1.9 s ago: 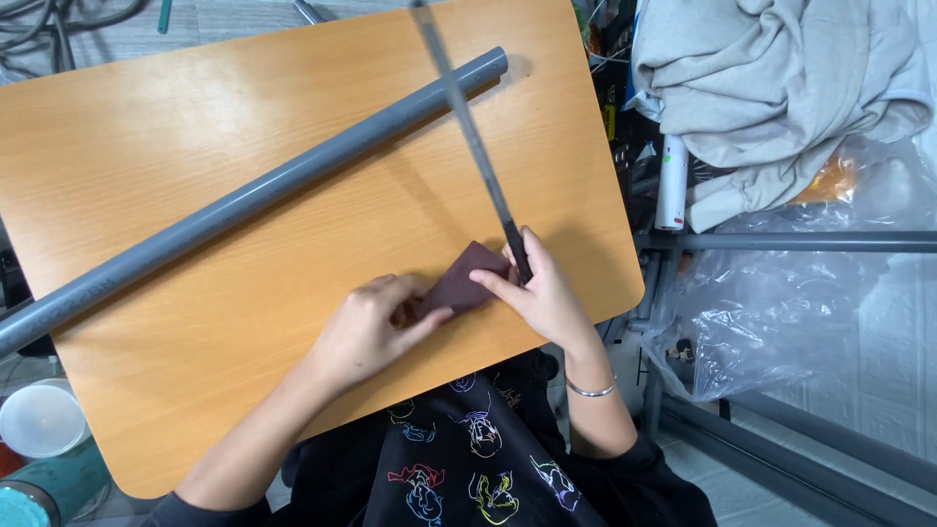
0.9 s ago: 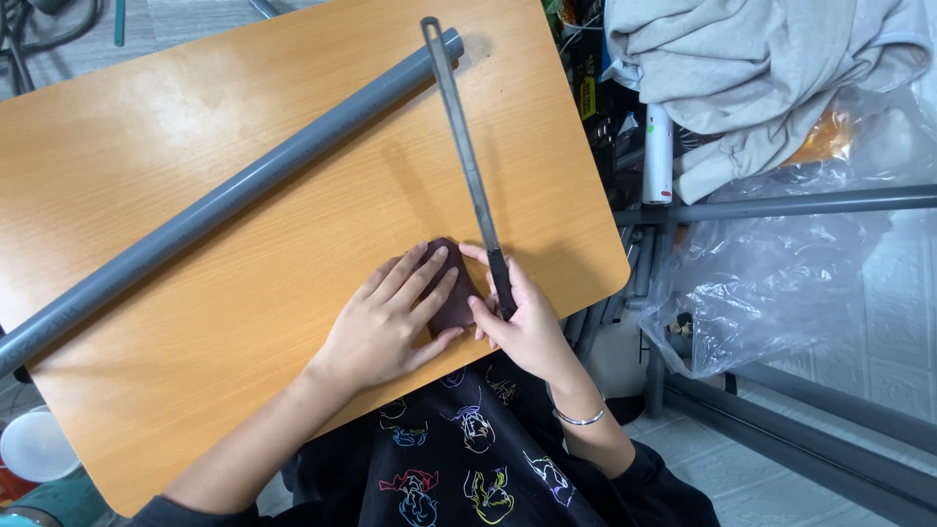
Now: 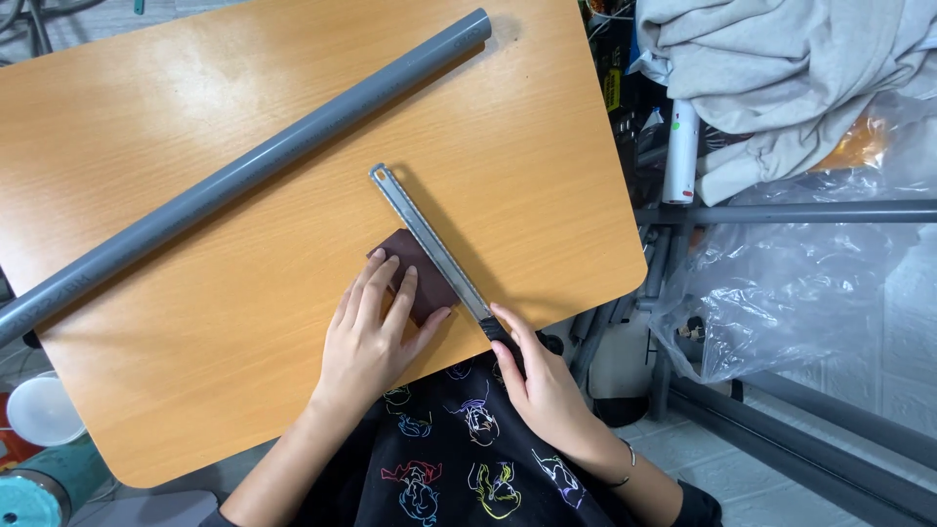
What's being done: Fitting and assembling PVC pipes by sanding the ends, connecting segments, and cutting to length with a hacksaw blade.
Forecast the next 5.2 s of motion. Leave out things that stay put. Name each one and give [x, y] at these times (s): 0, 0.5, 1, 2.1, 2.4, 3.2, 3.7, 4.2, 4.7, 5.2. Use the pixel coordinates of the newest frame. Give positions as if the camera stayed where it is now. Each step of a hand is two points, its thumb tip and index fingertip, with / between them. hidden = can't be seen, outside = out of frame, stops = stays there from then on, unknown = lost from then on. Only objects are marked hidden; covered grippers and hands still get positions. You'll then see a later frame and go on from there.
hacksaw blade with black taped handle: [445, 263] [440, 254] [441, 260] [424, 242] [441, 271] [418, 241] [431, 268] [430, 259] stops
left hand: [443, 309]/[408, 276] [441, 317]/[413, 284] [439, 318]/[413, 285] [436, 323]/[415, 284] stops
right hand: [494, 352]/[497, 304] [477, 344]/[491, 296] [487, 373]/[476, 311] [471, 365]/[457, 295] [490, 386]/[473, 316] [476, 363]/[458, 292] [497, 381]/[472, 309] [504, 367]/[476, 291] [485, 359]/[459, 284] [483, 363]/[457, 282]

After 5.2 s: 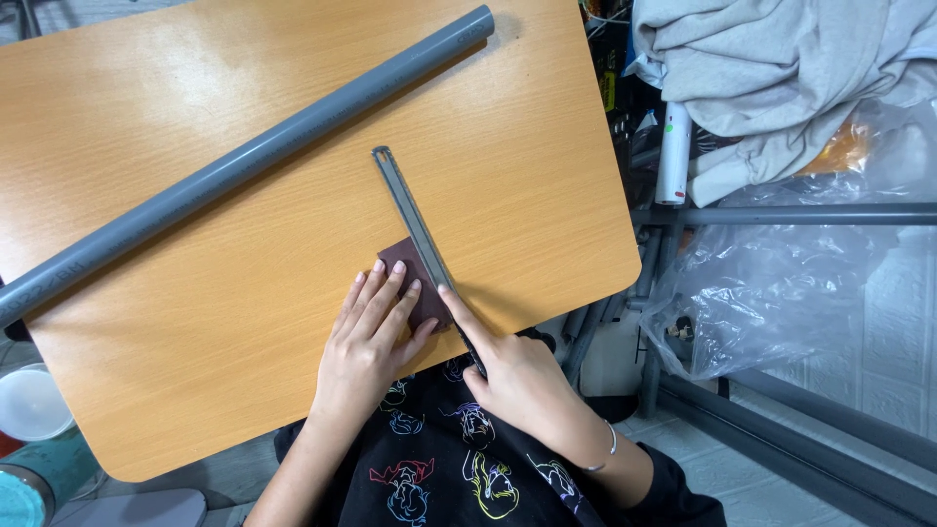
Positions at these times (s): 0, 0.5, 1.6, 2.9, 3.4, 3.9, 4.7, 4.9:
hacksaw blade with black taped handle: [429, 256] [433, 263] [423, 271] [432, 279] [432, 278] [423, 274] [425, 274] [452, 257]
right hand: [480, 363]/[456, 282] [483, 371]/[459, 292] [474, 368]/[468, 317] [484, 372]/[477, 323] [489, 371]/[478, 323] [479, 365]/[468, 316] [481, 363]/[473, 314] [493, 350]/[486, 300]

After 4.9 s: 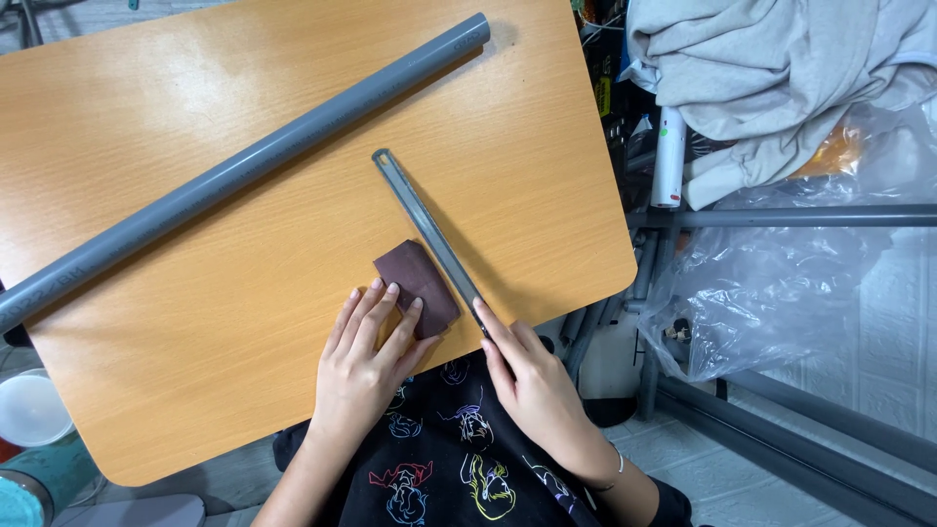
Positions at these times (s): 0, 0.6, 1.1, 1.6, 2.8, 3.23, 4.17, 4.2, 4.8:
hacksaw blade with black taped handle: [445, 258] [430, 272] [428, 260] [418, 252] [437, 275] [438, 273] [461, 248] [449, 251] [422, 277]
right hand: [487, 350]/[479, 300] [474, 364]/[466, 316] [472, 365]/[464, 312] [469, 360]/[459, 308] [484, 370]/[473, 317] [489, 368]/[478, 313] [492, 346]/[496, 294] [492, 351]/[492, 301] [478, 369]/[467, 323]

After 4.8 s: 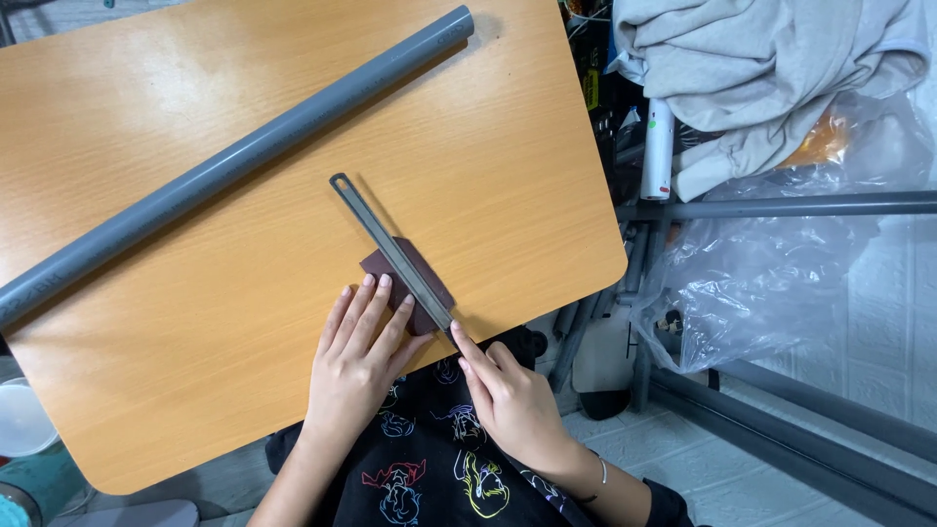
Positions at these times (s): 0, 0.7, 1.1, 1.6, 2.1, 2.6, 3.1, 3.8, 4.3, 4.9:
hacksaw blade with black taped handle: [410, 274] [394, 257] [401, 263] [403, 265] [417, 275] [419, 282] [396, 279] [407, 278] [413, 288] [412, 285]

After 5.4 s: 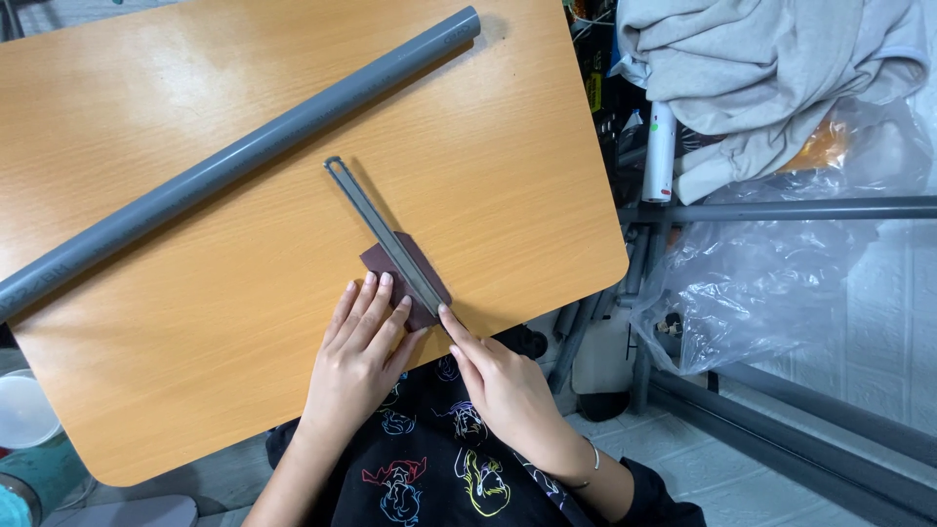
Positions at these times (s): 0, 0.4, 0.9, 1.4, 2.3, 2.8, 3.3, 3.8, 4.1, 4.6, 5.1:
hacksaw blade with black taped handle: [401, 259] [403, 265] [391, 266] [399, 268] [457, 236] [414, 261] [424, 262] [419, 261] [418, 263] [410, 250] [419, 260]
right hand: [463, 359]/[449, 307] [466, 358]/[451, 309] [458, 357]/[444, 308] [458, 363]/[446, 308] [490, 338]/[483, 331] [460, 345]/[457, 341] [453, 369]/[464, 318] [457, 362]/[453, 318] [463, 360]/[449, 314] [458, 356]/[445, 307] [467, 362]/[453, 311]

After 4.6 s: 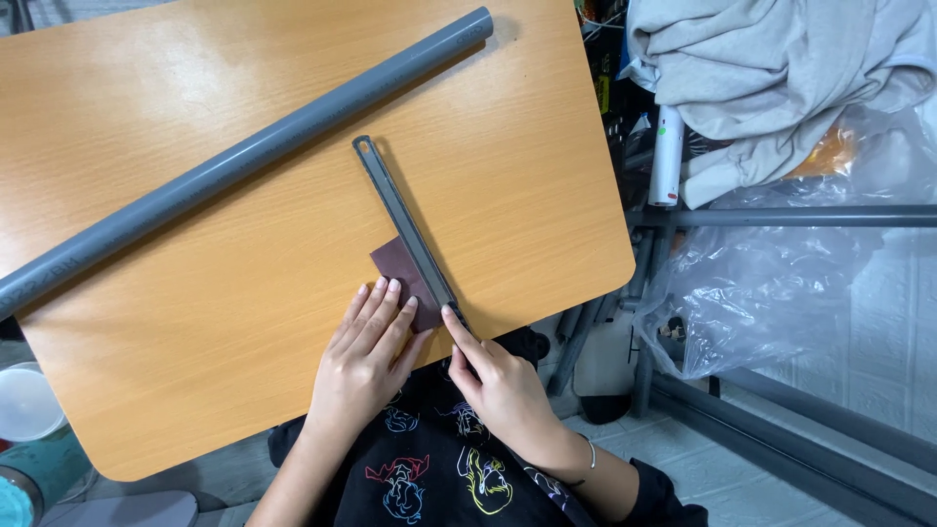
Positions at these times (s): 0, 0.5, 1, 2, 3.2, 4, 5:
hacksaw blade with black taped handle: [417, 250] [426, 260] [434, 271] [430, 259] [424, 268] [423, 273] [404, 280]
right hand: [461, 358]/[450, 308] [470, 364]/[458, 312] [480, 373]/[468, 319] [488, 346]/[486, 321] [462, 356]/[458, 373] [460, 354]/[461, 393] [459, 371]/[451, 331]

